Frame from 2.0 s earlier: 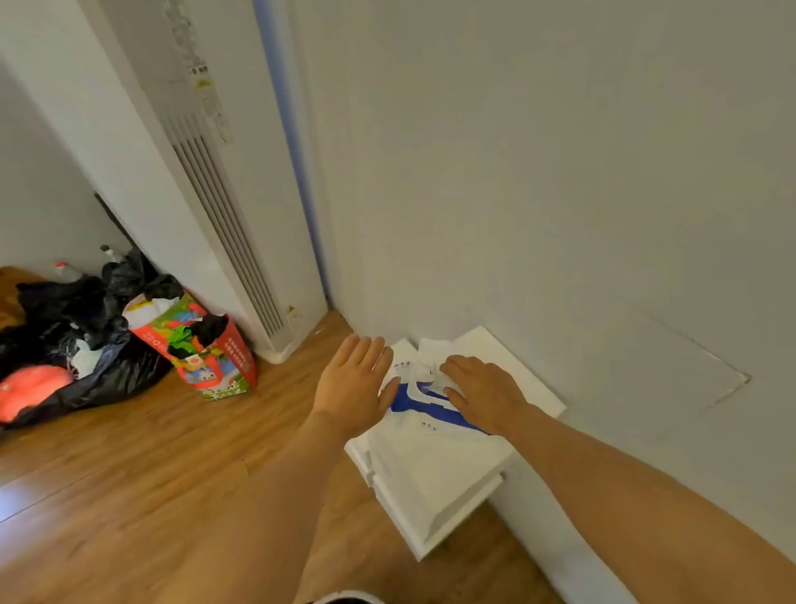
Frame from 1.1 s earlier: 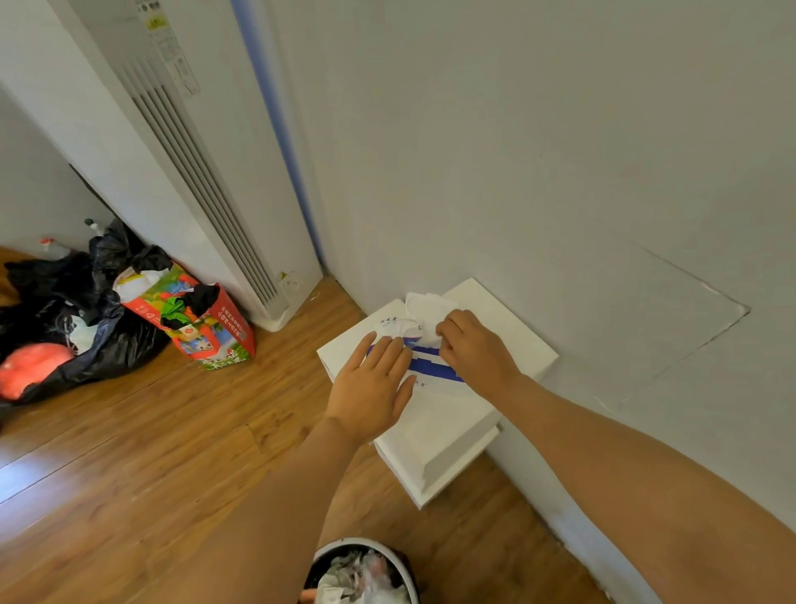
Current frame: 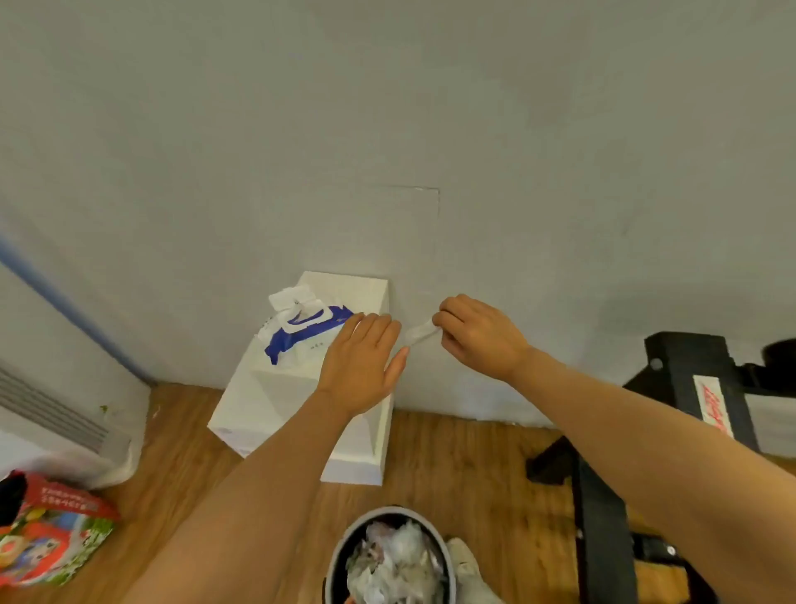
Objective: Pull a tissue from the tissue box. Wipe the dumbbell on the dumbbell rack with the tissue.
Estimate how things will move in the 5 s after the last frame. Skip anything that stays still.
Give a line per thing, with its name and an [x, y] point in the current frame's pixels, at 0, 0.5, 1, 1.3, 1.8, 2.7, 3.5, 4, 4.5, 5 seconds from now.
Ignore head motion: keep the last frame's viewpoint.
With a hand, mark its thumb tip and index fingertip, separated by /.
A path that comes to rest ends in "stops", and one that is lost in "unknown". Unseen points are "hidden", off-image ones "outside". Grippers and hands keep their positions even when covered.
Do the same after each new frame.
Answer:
white tissue: [422, 331] [653, 431] outside outside outside outside outside outside outside outside
left hand: [404, 346]/[392, 328] [603, 420]/[584, 390] outside outside outside outside outside outside outside outside
right hand: [446, 324]/[443, 324] [653, 432]/[654, 418] outside outside outside outside outside outside outside outside

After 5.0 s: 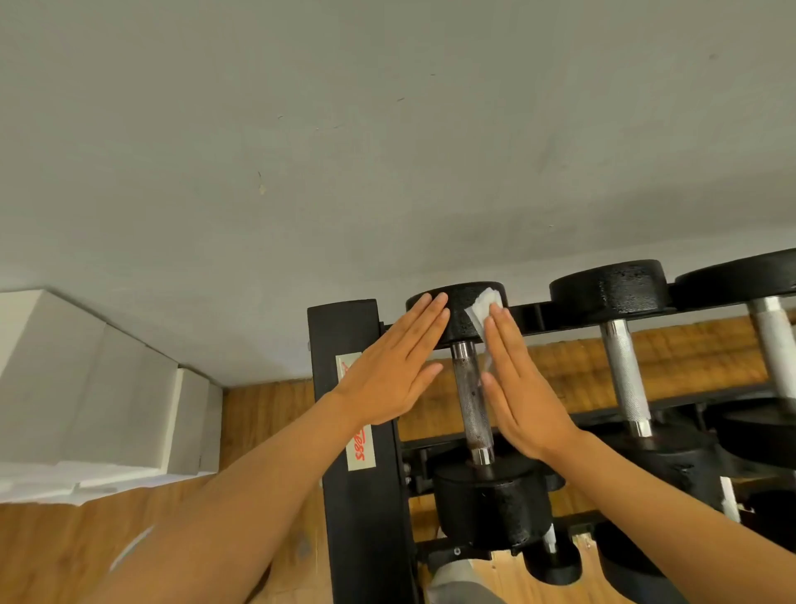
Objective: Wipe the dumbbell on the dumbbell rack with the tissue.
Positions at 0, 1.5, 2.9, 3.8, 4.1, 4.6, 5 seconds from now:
white tissue: [484, 310] [449, 373] [458, 384] [463, 415] [439, 388] [445, 375] [447, 389]
left hand: [441, 357]/[443, 305] [435, 355]/[440, 305] [422, 353]/[436, 308] stops
right hand: [482, 367]/[488, 316] [484, 384]/[446, 368] [491, 427]/[452, 407] [484, 454]/[458, 448] [482, 411]/[447, 406] [492, 390]/[447, 390] [507, 397]/[449, 406]

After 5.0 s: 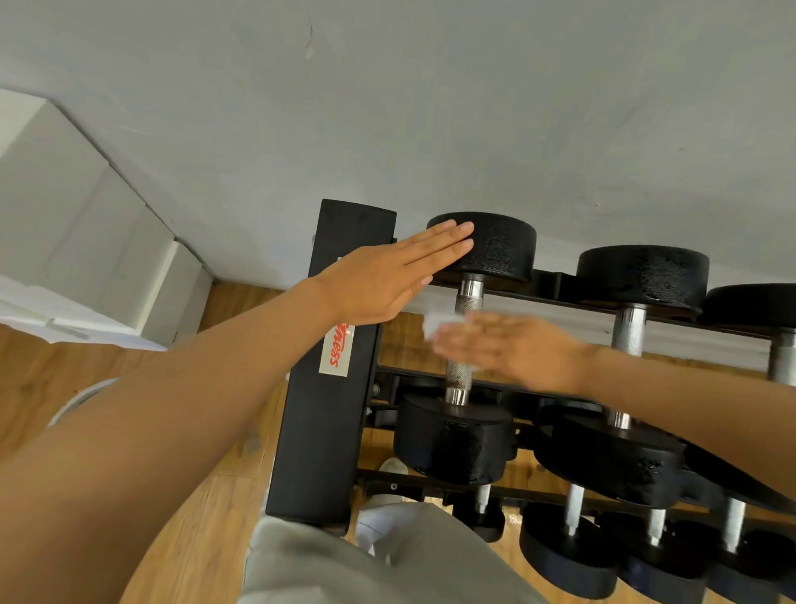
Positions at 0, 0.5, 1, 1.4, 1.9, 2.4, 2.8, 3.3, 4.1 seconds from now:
white tissue: [442, 325] [456, 304] [456, 328] [451, 349] [458, 351] [460, 352] [460, 335] [484, 318] [475, 371]
left hand: [429, 272]/[461, 230] [431, 271]/[460, 231] [433, 272]/[462, 233] [432, 271]/[460, 233] [434, 272]/[459, 232] [438, 274]/[460, 231] [444, 271]/[472, 235] [447, 262]/[491, 245] [480, 260]/[522, 254]
right hand: [498, 352]/[438, 341] [501, 337]/[446, 311] [476, 342]/[450, 303] [467, 366]/[436, 336] [465, 370]/[437, 336] [470, 351]/[451, 331] [473, 347]/[485, 309] [434, 321]/[482, 304] [428, 336]/[481, 338]

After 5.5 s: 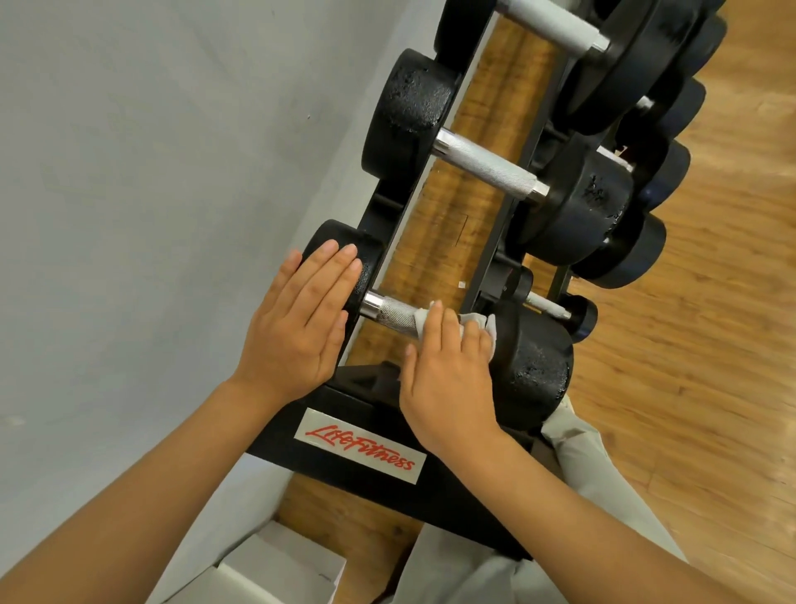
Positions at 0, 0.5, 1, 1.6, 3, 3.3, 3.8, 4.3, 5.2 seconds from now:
white tissue: [460, 324] [440, 317] [422, 322] [520, 367] [502, 351] [495, 363] [506, 377] [577, 252] [579, 216]
left hand: [344, 297]/[352, 250] [346, 298]/[351, 250] [354, 304]/[346, 252] [353, 304]/[341, 249] [356, 300]/[343, 245] [355, 299]/[343, 245] [373, 298]/[342, 246] [532, 319]/[480, 284] [522, 334]/[490, 305]
right hand: [413, 342]/[440, 311] [428, 360]/[418, 294] [435, 326]/[407, 290] [528, 405]/[514, 378] [514, 366]/[514, 308] [505, 360]/[499, 308] [529, 391]/[491, 367] [603, 257]/[562, 239] [596, 220]/[568, 179]

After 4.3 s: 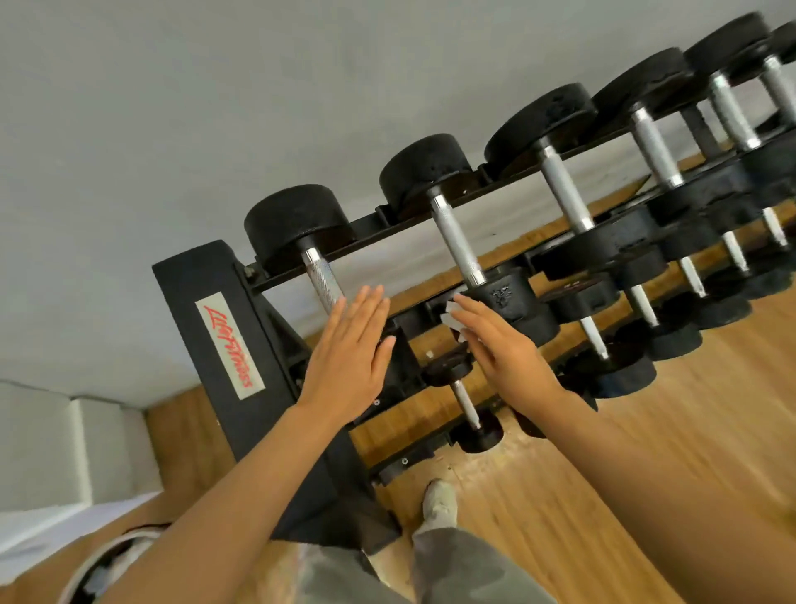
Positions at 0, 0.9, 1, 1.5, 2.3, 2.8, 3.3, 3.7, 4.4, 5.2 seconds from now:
white tissue: [454, 319] [481, 306] [491, 287] [497, 305] [498, 282] [475, 276] [455, 271] [456, 281] stops
left hand: [391, 335]/[382, 295] [380, 343]/[380, 316] [381, 344]/[380, 317] [374, 335]/[349, 323] [374, 338]/[351, 322] [373, 337]/[350, 322] [373, 338]/[342, 319] [371, 339]/[342, 325] [372, 337]/[349, 328] [371, 338]/[352, 331]
right hand: [466, 333]/[452, 305] [490, 317]/[489, 277] [495, 303]/[506, 265] [515, 314]/[490, 285] [485, 325]/[457, 312] [457, 257]/[434, 252] [467, 268]/[445, 269] [486, 263]/[459, 287] [449, 226]/[429, 216] [492, 276]/[460, 282]

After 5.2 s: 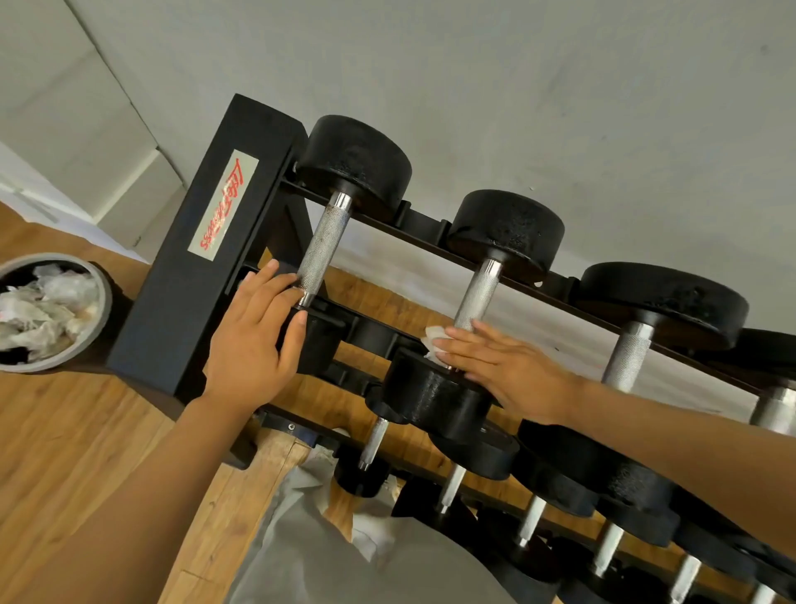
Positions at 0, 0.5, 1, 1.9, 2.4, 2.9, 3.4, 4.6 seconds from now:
white tissue: [437, 342] [437, 341] [435, 345] [436, 345] [442, 321] [466, 271] [474, 299] [504, 278]
left hand: [299, 307]/[301, 287] [300, 306]/[300, 287] [299, 308]/[297, 289] [300, 308]/[296, 288] [302, 310]/[297, 286] [303, 322]/[293, 283] [408, 267]/[410, 220] [493, 239]/[539, 235]
right hand: [465, 373]/[435, 348] [485, 367]/[437, 344] [494, 363]/[446, 351] [481, 357]/[446, 341] [497, 329]/[449, 318] [513, 309]/[472, 275] [497, 332]/[480, 280] [438, 285]/[511, 286]

